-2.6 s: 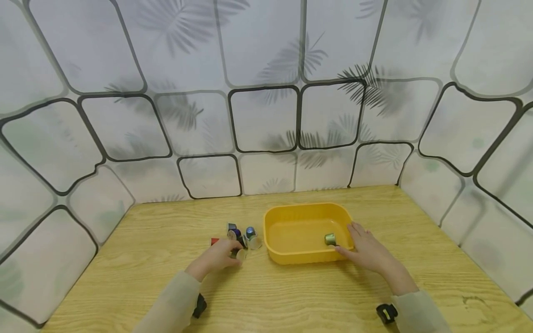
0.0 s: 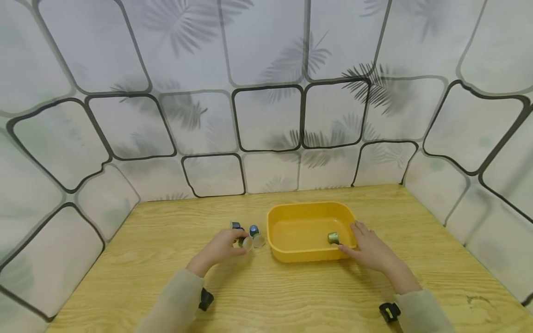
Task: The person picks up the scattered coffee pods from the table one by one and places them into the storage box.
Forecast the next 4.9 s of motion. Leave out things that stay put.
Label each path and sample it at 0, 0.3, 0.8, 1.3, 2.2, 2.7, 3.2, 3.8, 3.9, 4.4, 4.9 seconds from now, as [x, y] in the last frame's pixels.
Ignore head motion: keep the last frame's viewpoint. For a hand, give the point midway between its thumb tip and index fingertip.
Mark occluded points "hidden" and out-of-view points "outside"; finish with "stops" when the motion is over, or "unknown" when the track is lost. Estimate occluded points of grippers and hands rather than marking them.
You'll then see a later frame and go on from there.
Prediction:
dark green coffee pod: [245, 242] [252, 239] [271, 230] [282, 231] [288, 237] [289, 239] [289, 240] [291, 243] [291, 244] [291, 245] [284, 248]
left hand: [250, 245] [256, 241] [275, 231] [287, 233] [293, 240] [293, 244] stops

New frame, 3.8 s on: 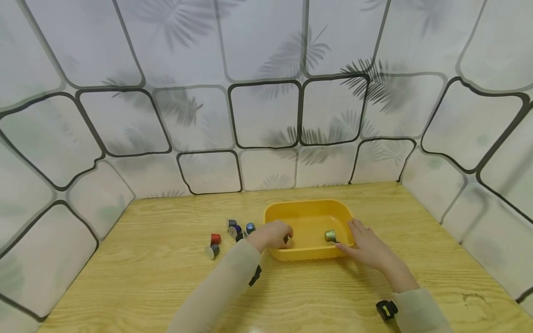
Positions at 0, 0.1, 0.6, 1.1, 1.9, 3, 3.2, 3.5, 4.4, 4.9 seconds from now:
left hand: [291, 243] [291, 243] [290, 244] [291, 243] [293, 225] [254, 224] [251, 226] [248, 231] [247, 238] [249, 239]

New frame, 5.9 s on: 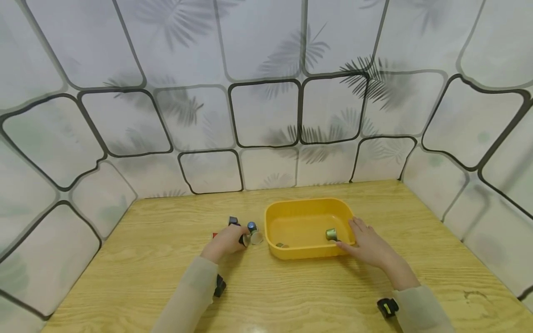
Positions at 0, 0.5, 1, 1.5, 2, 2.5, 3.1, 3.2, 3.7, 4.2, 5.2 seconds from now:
black coffee pod: [244, 240] [246, 233] [249, 229] [255, 227] [263, 225] [272, 224] [280, 227] [281, 227] [284, 229] [285, 231] [285, 235]
left hand: [248, 242] [250, 234] [254, 229] [261, 226] [268, 225] [277, 225] [285, 227] [286, 227] [288, 230] [288, 232] [287, 236]

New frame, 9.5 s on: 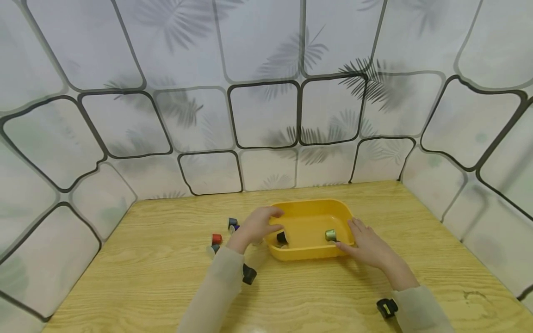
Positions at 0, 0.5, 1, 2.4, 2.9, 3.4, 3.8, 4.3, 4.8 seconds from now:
left hand: [284, 220] [278, 220] [257, 221] [223, 235] [220, 243] [220, 244] [219, 247] [219, 250] [219, 253]

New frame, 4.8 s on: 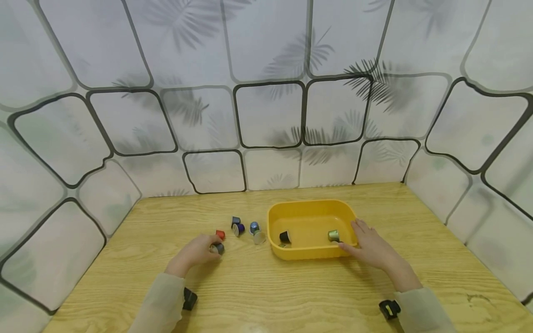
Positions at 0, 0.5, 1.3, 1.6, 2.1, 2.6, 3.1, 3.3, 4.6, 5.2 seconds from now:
gray-blue coffee pod: [218, 249] [219, 248] [223, 240] [232, 236] [250, 229] [268, 224] [280, 225] [285, 225] [305, 235] [306, 238]
left hand: [222, 251] [222, 249] [226, 239] [235, 236] [253, 230] [271, 226] [283, 227] [288, 228] [308, 238] [308, 241]

